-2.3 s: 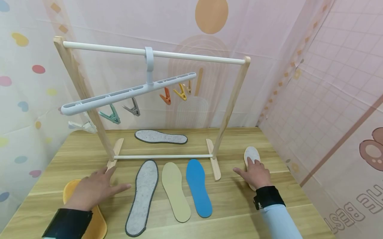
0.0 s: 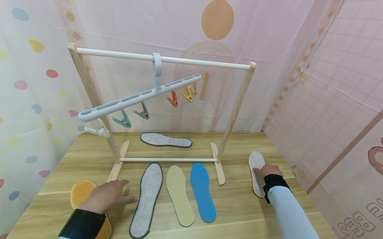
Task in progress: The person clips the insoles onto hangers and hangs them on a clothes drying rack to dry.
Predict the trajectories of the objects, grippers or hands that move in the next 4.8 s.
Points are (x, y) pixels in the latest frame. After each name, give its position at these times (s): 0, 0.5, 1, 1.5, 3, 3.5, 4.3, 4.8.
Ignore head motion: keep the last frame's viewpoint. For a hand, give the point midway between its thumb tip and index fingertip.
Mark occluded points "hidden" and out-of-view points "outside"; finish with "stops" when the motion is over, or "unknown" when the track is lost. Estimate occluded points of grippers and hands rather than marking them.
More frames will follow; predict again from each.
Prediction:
pale grey insole with yellow edge: (257, 174) (257, 174) (257, 174) (256, 173) (254, 170) (255, 169) (252, 165) (250, 164)
right hand: (250, 171) (248, 172) (248, 172) (248, 173) (251, 170) (252, 168) (246, 164) (243, 162)

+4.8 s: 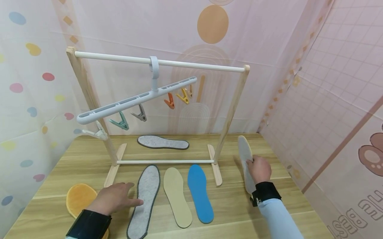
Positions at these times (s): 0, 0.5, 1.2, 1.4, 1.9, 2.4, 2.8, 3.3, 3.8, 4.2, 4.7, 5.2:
pale grey insole with yellow edge: (246, 164) (243, 163) (241, 163) (241, 163) (239, 163) (235, 163) (231, 162) (226, 160) (219, 158) (213, 157) (207, 159) (200, 160)
right hand: (240, 163) (236, 161) (234, 161) (234, 161) (231, 161) (227, 162) (223, 160) (217, 158) (211, 157) (205, 156) (198, 157) (192, 159)

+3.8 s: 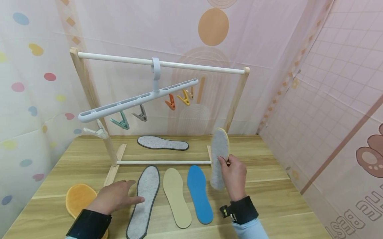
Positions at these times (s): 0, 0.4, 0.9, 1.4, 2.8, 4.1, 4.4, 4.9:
pale grey insole with yellow edge: (219, 159) (213, 158) (207, 159) (200, 161) (182, 163) (166, 165) (161, 166) (158, 166)
right hand: (211, 157) (205, 157) (198, 158) (192, 159) (176, 163) (163, 168) (160, 169) (155, 167)

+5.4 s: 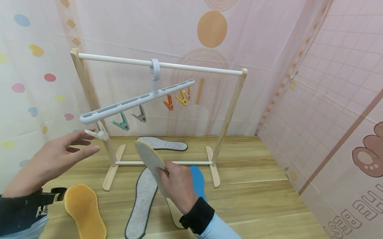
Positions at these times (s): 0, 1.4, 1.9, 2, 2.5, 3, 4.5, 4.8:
pale grey insole with yellow edge: (153, 167) (144, 166) (144, 167) (144, 167) (142, 168) (141, 169) (144, 172) (143, 173)
left hand: (89, 141) (90, 135) (95, 135) (95, 135) (97, 139) (100, 138) (110, 141) (109, 140)
right hand: (150, 167) (141, 166) (141, 167) (141, 167) (139, 167) (139, 169) stops

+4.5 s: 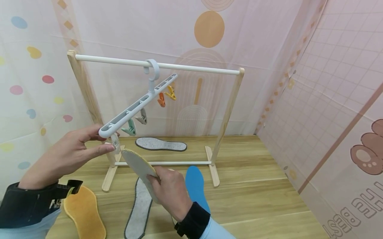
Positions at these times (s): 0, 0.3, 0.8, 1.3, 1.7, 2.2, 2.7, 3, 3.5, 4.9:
pale grey insole with yellow edge: (142, 173) (142, 174) (141, 176) (139, 178) (137, 177) (135, 177) (133, 177) (133, 175) (120, 169) (120, 169)
left hand: (108, 142) (107, 141) (109, 140) (111, 138) (111, 138) (111, 138) (109, 139) (108, 139) (104, 140) (98, 145)
right hand: (139, 171) (139, 172) (138, 175) (135, 176) (133, 174) (131, 175) (130, 176) (130, 176) (133, 176) (146, 171)

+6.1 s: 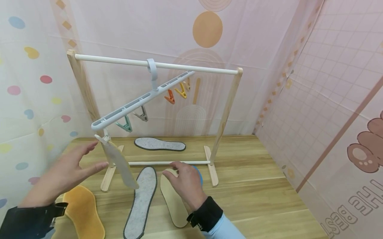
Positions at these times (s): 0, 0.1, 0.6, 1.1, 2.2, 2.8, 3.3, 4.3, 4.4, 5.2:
left hand: (96, 152) (95, 153) (94, 162) (98, 170) (104, 178) (105, 182) (106, 184) (108, 187) stops
right hand: (158, 168) (159, 168) (165, 168) (170, 170) (181, 177) (185, 183) (185, 184) (187, 187) stops

